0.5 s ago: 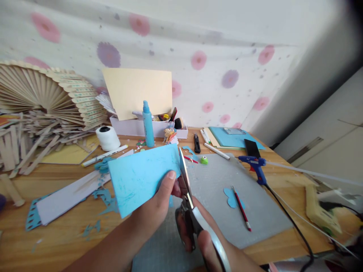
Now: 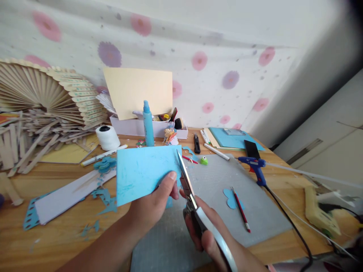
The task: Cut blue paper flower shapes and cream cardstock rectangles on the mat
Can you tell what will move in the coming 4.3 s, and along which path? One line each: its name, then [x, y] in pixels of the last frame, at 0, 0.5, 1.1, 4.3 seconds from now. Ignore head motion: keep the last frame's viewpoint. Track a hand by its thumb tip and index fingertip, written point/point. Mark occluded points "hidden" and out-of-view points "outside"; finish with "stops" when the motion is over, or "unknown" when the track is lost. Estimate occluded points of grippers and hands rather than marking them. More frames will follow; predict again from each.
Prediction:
light blue paper sheet: [147, 172] [151, 164] [156, 156] [178, 205]
large silver scissors: [194, 209] [201, 210] [203, 213] hidden
left hand: [173, 172]/[175, 198] [171, 175]/[163, 199] [172, 173]/[163, 193] [182, 182]/[165, 195]
right hand: [205, 243]/[182, 198] [217, 249]/[188, 210] [214, 250]/[195, 207] unknown

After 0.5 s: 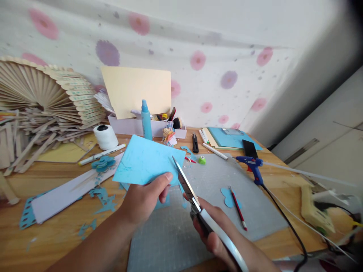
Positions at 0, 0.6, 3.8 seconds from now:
light blue paper sheet: [149, 162] [153, 155] [175, 204]
left hand: [168, 173]/[160, 198] [169, 172]/[160, 192] [179, 181]/[162, 193]
right hand: [212, 246]/[185, 208] [210, 248]/[193, 206] unknown

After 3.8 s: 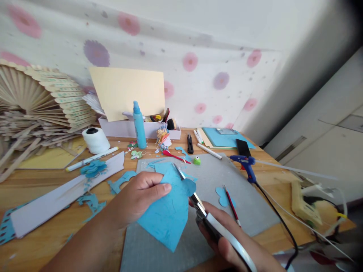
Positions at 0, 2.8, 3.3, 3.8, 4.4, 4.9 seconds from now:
light blue paper sheet: [167, 208] [143, 176] [143, 167] [142, 168] [143, 164] [153, 157]
left hand: [172, 184]/[154, 198] [165, 178]/[160, 206] [161, 176]/[154, 197] [167, 176]/[168, 185] [165, 176]/[163, 191] [160, 171]/[150, 193]

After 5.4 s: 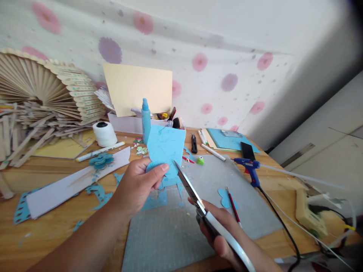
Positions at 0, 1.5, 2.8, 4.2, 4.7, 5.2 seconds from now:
light blue paper sheet: [166, 151] [162, 164] [167, 166] [166, 168] [167, 172] [167, 173]
left hand: [165, 165]/[155, 183] [179, 172]/[178, 192] [183, 182]/[175, 207] [184, 179]/[176, 199] [187, 183]/[183, 206] [187, 184]/[183, 206]
right hand: [217, 250]/[195, 205] [216, 246]/[194, 201] [225, 242]/[200, 200] unknown

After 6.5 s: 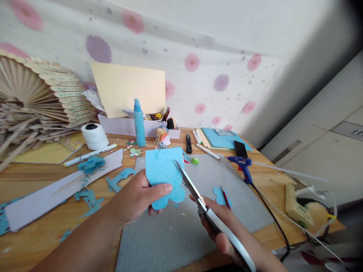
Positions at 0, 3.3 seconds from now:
light blue paper sheet: [165, 174] [167, 163]
large silver scissors: [205, 210] [193, 213]
left hand: [173, 187]/[168, 193] [156, 164]/[147, 183]
right hand: [221, 249]/[193, 202] [208, 257]/[182, 208]

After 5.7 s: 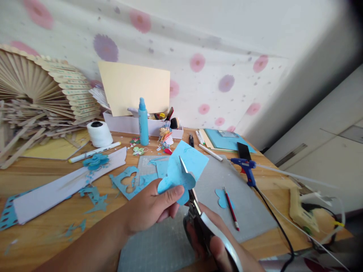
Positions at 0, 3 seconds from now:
left hand: [185, 185]/[172, 218] [176, 179]/[169, 194]

